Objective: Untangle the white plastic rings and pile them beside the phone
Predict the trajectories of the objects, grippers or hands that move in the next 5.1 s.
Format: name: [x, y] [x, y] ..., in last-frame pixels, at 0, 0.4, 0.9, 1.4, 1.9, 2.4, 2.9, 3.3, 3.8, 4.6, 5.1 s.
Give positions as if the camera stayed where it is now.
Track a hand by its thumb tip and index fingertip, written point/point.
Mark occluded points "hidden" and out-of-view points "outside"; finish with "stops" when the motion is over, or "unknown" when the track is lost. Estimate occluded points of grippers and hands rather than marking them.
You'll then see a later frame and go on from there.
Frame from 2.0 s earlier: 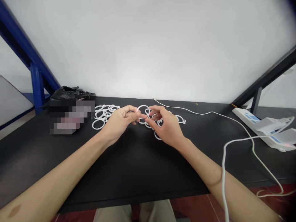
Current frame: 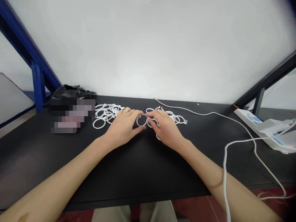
white plastic ring: [152, 123] [152, 123] [152, 123] [142, 119] [141, 121] [127, 109] hidden hidden hidden hidden hidden
white plastic ring: hidden hidden hidden hidden hidden hidden [150, 117] [143, 123] [140, 125] [141, 124] hidden
left hand: [144, 125]/[143, 117] [148, 128]/[143, 122] [121, 117]/[119, 110] [145, 126]/[145, 115] [143, 126]/[143, 116] [128, 113]/[126, 104] [117, 104]/[115, 99] [144, 129]/[149, 116] [145, 130]/[144, 124] [147, 131]/[142, 123] [121, 107]/[117, 100]
right hand: [150, 119]/[144, 116] [151, 119]/[145, 119] [152, 126]/[152, 127] [148, 124]/[145, 124] [149, 121]/[146, 121] [150, 120]/[149, 111] [148, 124]/[149, 122] [148, 126]/[142, 127] [152, 125]/[140, 127] [148, 121]/[144, 122] [158, 116]/[160, 113]

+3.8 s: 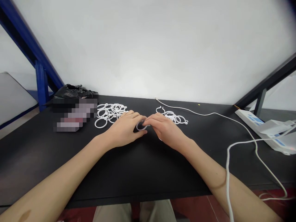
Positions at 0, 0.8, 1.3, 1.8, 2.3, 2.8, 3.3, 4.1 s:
white plastic ring: hidden hidden hidden [162, 121] [155, 119] [152, 122] [147, 118] hidden
left hand: [146, 130]/[146, 124] [149, 131]/[143, 123] [123, 107]/[119, 100] [117, 108]/[116, 106] [130, 109]/[133, 102] [149, 126]/[146, 126] [149, 123]/[146, 127] [130, 113]/[129, 107]
right hand: [153, 125]/[142, 127] [150, 121]/[145, 122] [160, 116]/[161, 113] [161, 119]/[160, 119] [157, 114]/[156, 114] [151, 115]/[149, 115] [151, 115]/[152, 116] [157, 120]/[155, 121]

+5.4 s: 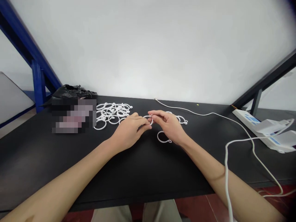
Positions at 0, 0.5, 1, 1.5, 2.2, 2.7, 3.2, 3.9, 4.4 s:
white plastic ring: hidden hidden hidden [167, 116] [152, 118] [147, 118] [138, 112] hidden hidden
left hand: [150, 126]/[149, 129] [149, 125]/[147, 129] [148, 125]/[147, 128] [129, 113]/[130, 115] [149, 125]/[152, 121] [148, 123]/[145, 125] [140, 117]/[141, 117] [131, 116]/[129, 120] [134, 115]/[132, 118]
right hand: [153, 116]/[148, 113] [153, 118]/[149, 118] [153, 119]/[150, 119] [171, 113]/[170, 114] [155, 118]/[150, 116] [154, 119]/[150, 115] [163, 112]/[160, 107] [172, 116]/[170, 118] [162, 121]/[162, 120]

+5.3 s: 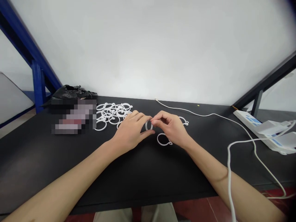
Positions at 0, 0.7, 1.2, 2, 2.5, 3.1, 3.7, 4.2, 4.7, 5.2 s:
white plastic ring: hidden hidden [165, 117] [149, 118] [153, 118] [147, 117] [151, 121] [111, 124] [110, 127] hidden
white plastic ring: hidden hidden hidden hidden hidden hidden hidden [153, 122] [149, 117] [146, 122]
left hand: [153, 130]/[151, 121] [124, 113]/[119, 109] [139, 120]/[140, 116] [145, 121]/[146, 124] [147, 122]/[150, 124] [146, 122]/[145, 125] [148, 124]/[149, 127] [116, 127]/[115, 126] [115, 132]/[119, 124] [147, 127]/[147, 115]
right hand: [151, 121]/[152, 123] [165, 113]/[169, 119] [163, 117]/[163, 118] [152, 119]/[151, 112] [150, 123]/[148, 120] [158, 117]/[158, 117] [154, 116]/[156, 120] [153, 126]/[153, 123] [156, 120]/[152, 117] [153, 123]/[148, 121]

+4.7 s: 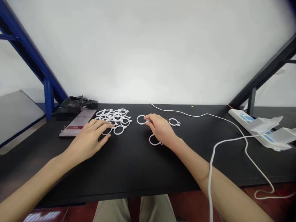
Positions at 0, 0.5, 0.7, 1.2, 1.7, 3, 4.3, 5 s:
white plastic ring: [142, 120] [138, 125] [137, 126] [115, 127] hidden hidden hidden hidden
white plastic ring: hidden hidden hidden hidden hidden [138, 128] [137, 138] [137, 136]
left hand: [111, 134]/[114, 127] [139, 129]/[139, 119] [139, 130]/[138, 121] [120, 130]/[120, 123] [118, 128]/[120, 122] [138, 133]/[136, 133] [139, 134]/[140, 120] [137, 134]/[140, 128]
right hand: [148, 122]/[145, 120] [144, 125]/[139, 124] [143, 123]/[139, 124] [155, 116]/[159, 121] [158, 123]/[160, 125] [142, 119]/[143, 119] [141, 120]/[143, 119] [145, 116]/[145, 115]

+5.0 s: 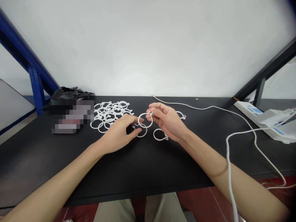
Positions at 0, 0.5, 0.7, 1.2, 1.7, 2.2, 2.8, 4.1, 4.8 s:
white plastic ring: [145, 120] [141, 121] [140, 121] [140, 118] hidden hidden hidden hidden hidden
white plastic ring: [141, 131] [141, 131] [141, 131] [141, 131] [140, 131] [142, 130] [138, 119] hidden hidden
white plastic ring: [179, 115] [179, 115] [179, 115] [179, 115] [179, 115] [179, 115] [179, 115] [179, 114] [151, 113]
left hand: [141, 129]/[144, 122] [144, 127]/[142, 116] [143, 126]/[142, 115] [141, 124]/[142, 114] [119, 116]/[119, 107] [122, 118]/[123, 109] [140, 129]/[141, 113] [130, 108]/[127, 101] [147, 112]/[146, 112]
right hand: [151, 108]/[150, 108] [147, 110]/[146, 111] [144, 115]/[140, 113] [147, 111]/[143, 112] [137, 135]/[141, 124] [138, 136]/[141, 126] [138, 126]/[139, 114] [171, 111]/[181, 108] [149, 119]/[146, 104]

